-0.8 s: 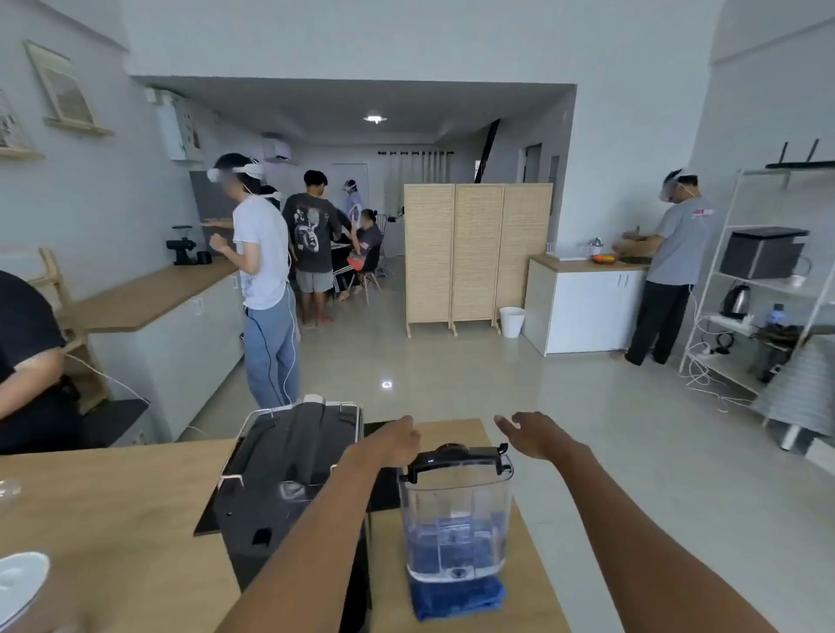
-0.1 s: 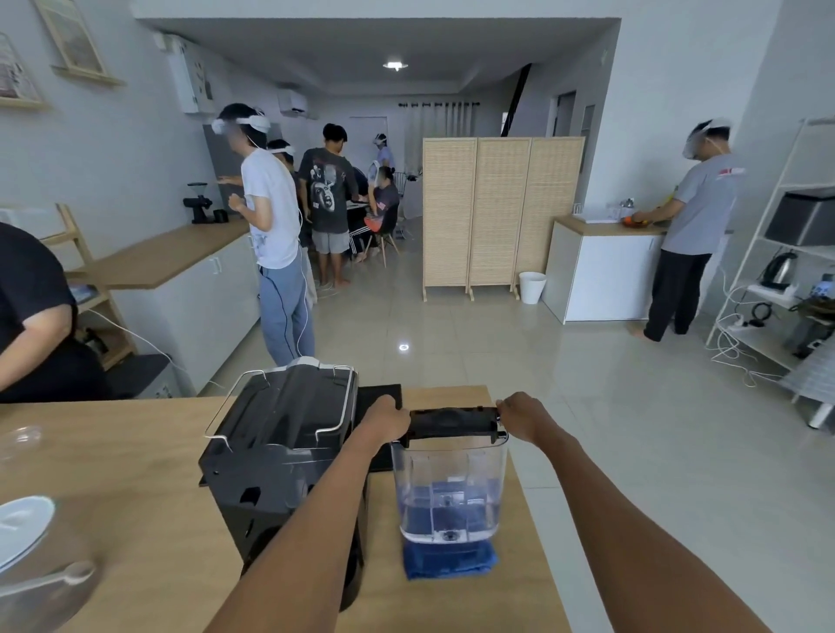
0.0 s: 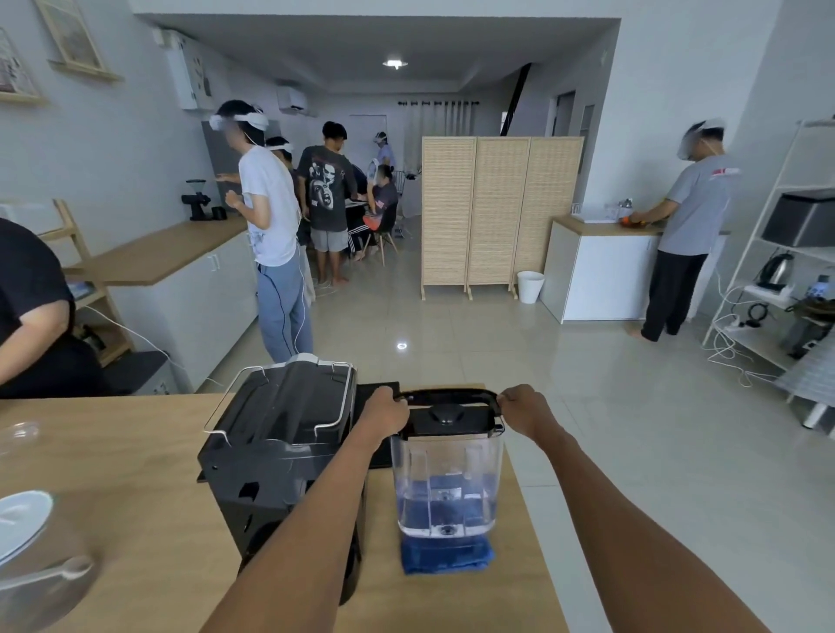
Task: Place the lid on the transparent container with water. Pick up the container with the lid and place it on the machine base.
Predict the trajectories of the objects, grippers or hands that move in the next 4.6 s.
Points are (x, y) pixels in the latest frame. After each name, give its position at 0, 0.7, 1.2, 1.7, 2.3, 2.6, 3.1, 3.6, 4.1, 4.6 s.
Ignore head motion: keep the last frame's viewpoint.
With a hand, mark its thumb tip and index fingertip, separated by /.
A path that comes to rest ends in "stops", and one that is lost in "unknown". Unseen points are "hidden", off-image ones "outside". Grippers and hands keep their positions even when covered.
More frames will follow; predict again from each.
clear water tank with black lid: (446, 471) (447, 478) (447, 485) (444, 488) (446, 490) (446, 488) (447, 484) (447, 480) stops
left hand: (400, 402)/(397, 409) (398, 414)/(401, 416) (410, 406)/(409, 422) (412, 419)/(410, 424) (415, 464)/(410, 443) (417, 465)/(417, 419) (434, 448)/(422, 433) (437, 458)/(420, 421) (421, 492)/(413, 418) (424, 494)/(400, 418)
right hand: (509, 401)/(509, 419) (503, 413)/(497, 403) (502, 419)/(498, 411) (492, 415)/(488, 416) (490, 466)/(493, 445) (490, 462)/(492, 441) (484, 445)/(490, 419) (483, 452)/(490, 412) (473, 483)/(487, 417) (470, 490)/(486, 418)

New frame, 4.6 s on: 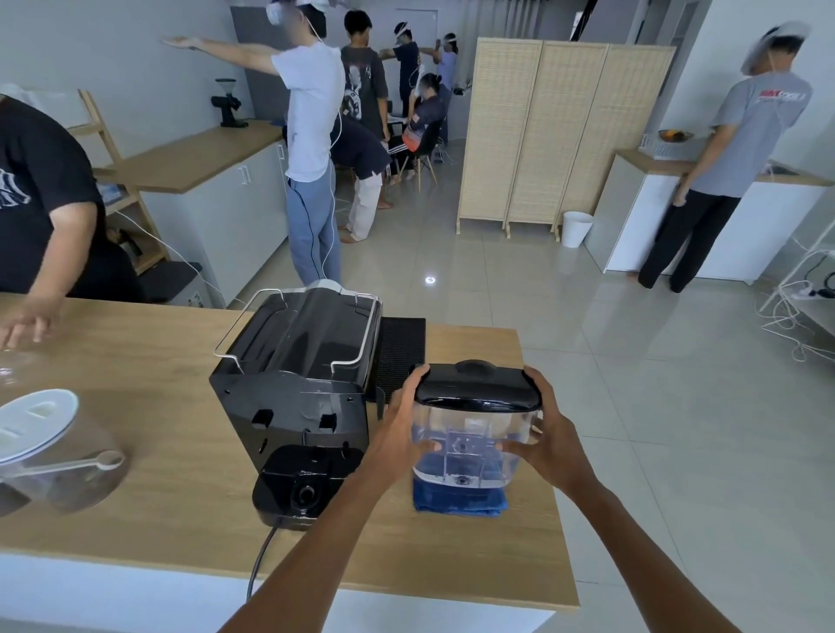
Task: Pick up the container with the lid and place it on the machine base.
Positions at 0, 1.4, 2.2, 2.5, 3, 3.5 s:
clear water tank with black lid: (471, 427) (419, 452) (247, 468) (254, 462) (265, 450) (267, 451)
left hand: (445, 443)/(426, 362) (375, 455)/(346, 337) (213, 475)/(185, 372) (223, 468)/(192, 379) (237, 447)/(202, 373) (236, 443)/(206, 373)
right hand: (495, 445)/(522, 373) (461, 473)/(507, 352) (286, 486)/(332, 377) (295, 476)/(341, 375) (297, 470)/(343, 381) (293, 462)/(343, 377)

